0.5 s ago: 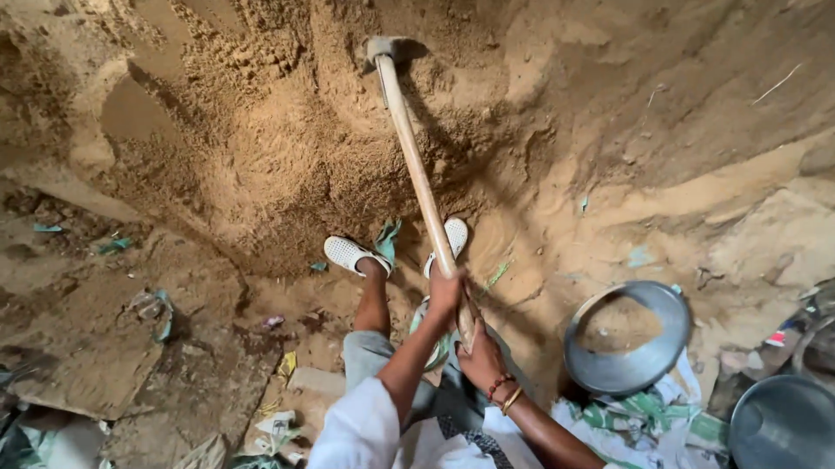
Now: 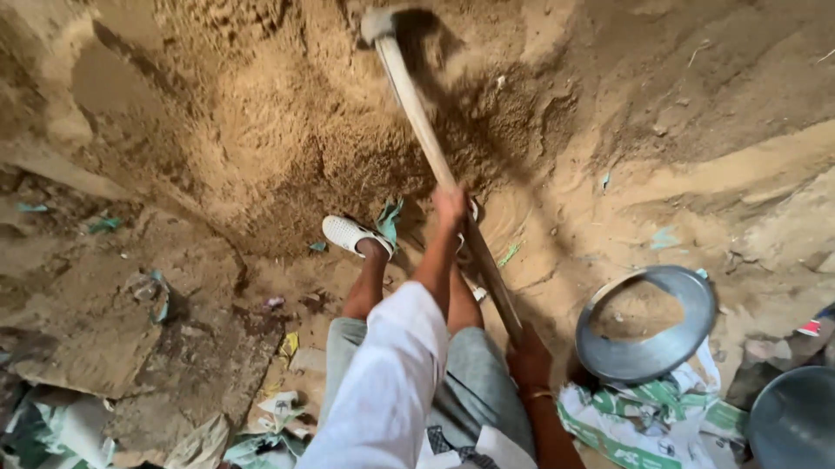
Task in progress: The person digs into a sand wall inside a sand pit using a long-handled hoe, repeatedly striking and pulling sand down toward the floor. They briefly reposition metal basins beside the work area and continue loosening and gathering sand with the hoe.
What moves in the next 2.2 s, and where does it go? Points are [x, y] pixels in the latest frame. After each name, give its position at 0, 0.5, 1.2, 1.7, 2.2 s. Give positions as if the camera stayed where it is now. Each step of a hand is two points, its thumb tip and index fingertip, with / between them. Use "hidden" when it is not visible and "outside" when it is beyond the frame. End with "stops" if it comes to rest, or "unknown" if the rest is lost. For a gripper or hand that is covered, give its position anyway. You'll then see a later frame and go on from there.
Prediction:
long wooden-handled hoe: [440, 167] [309, 137] [126, 80] [201, 126] [260, 165]
left hand: [461, 181]/[461, 186] [371, 182]/[379, 199] [236, 164]/[237, 167] [268, 170]/[272, 185] [297, 186]/[300, 195]
right hand: [506, 339]/[520, 320] [481, 312]/[490, 295] [248, 244]/[245, 211] [273, 283]/[291, 248] [342, 322]/[356, 302]

